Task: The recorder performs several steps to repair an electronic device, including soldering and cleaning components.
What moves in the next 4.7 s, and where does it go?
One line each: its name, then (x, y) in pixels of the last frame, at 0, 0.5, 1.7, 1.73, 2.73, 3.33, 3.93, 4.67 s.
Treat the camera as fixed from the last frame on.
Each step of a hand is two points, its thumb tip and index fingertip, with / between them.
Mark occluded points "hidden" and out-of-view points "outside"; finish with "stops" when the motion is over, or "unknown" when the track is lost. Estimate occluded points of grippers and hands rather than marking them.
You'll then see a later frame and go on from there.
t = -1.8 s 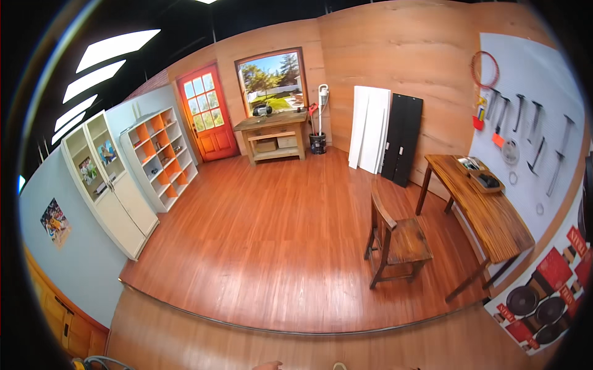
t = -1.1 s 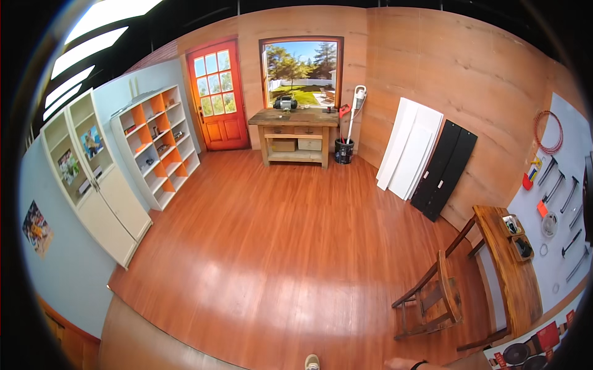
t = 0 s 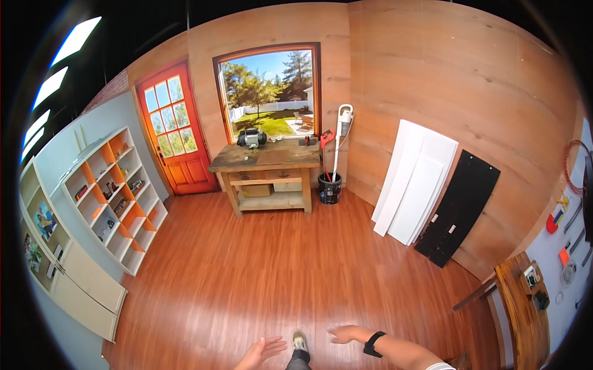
left hand: (265, 342)/(278, 340) (256, 280)/(252, 279) (269, 161)/(267, 159) (269, 160)/(267, 158) (271, 157)/(269, 153) (248, 163)/(247, 159) (250, 185)/(248, 194) (242, 222)/(238, 229)
right hand: (329, 340)/(326, 332) (364, 311)/(362, 314) (333, 218)/(331, 222) (331, 213)/(329, 217) (315, 172)/(315, 177) (315, 178)/(315, 180) (296, 162)/(296, 165) (240, 173)/(240, 176)

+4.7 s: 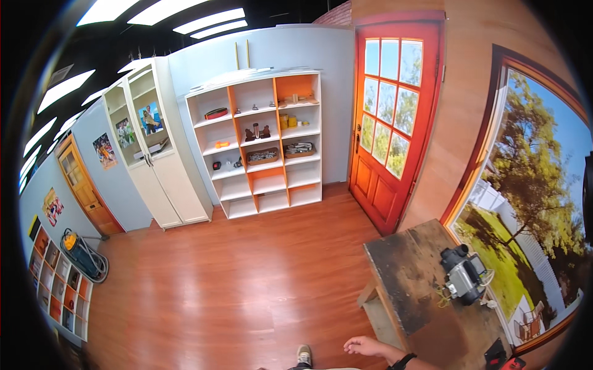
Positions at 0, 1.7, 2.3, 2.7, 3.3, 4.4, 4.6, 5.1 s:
small white spool of solder wire: hidden (306, 160) (304, 144) hidden hidden hidden hidden hidden
left hand: outside/(266, 368) (254, 239)/(255, 243) (245, 226)/(246, 230) (251, 214)/(252, 217) (283, 216)/(286, 218) (304, 248)/(310, 248) (307, 252)/(311, 251) (261, 270)/(264, 270)
right hand: (348, 346)/(344, 347) (306, 164)/(308, 161) (304, 146)/(307, 144) (308, 128)/(310, 125) (309, 126)/(308, 123) (262, 188)/(265, 189) (259, 197)/(261, 198) (244, 212)/(247, 212)

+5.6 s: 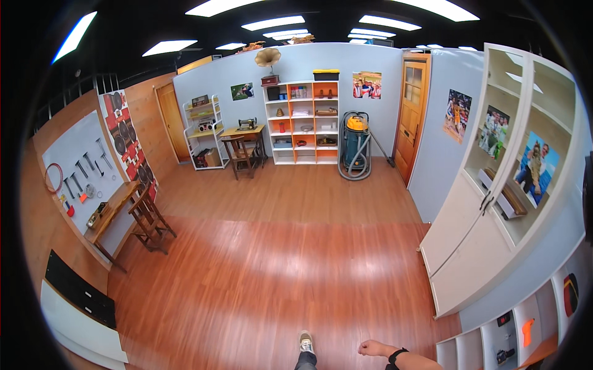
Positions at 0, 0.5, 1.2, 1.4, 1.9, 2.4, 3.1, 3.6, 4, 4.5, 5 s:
left hand: outside (252, 312)/(253, 316) (255, 256)/(254, 261) (263, 247)/(263, 251) (263, 209)/(263, 213) (267, 200)/(268, 204) (273, 193)/(273, 196) (276, 202)/(276, 208) (273, 197)/(274, 202) (268, 215)/(270, 221) (251, 226)/(254, 228)
right hand: (359, 350)/(361, 353) (371, 316)/(370, 320) (336, 223)/(338, 226) (328, 206)/(328, 210) (339, 202)/(338, 205) (330, 184)/(330, 188) (333, 185)/(335, 188) (329, 185)/(331, 187) (332, 190)/(333, 191) (301, 178)/(303, 179) (270, 177)/(272, 179)

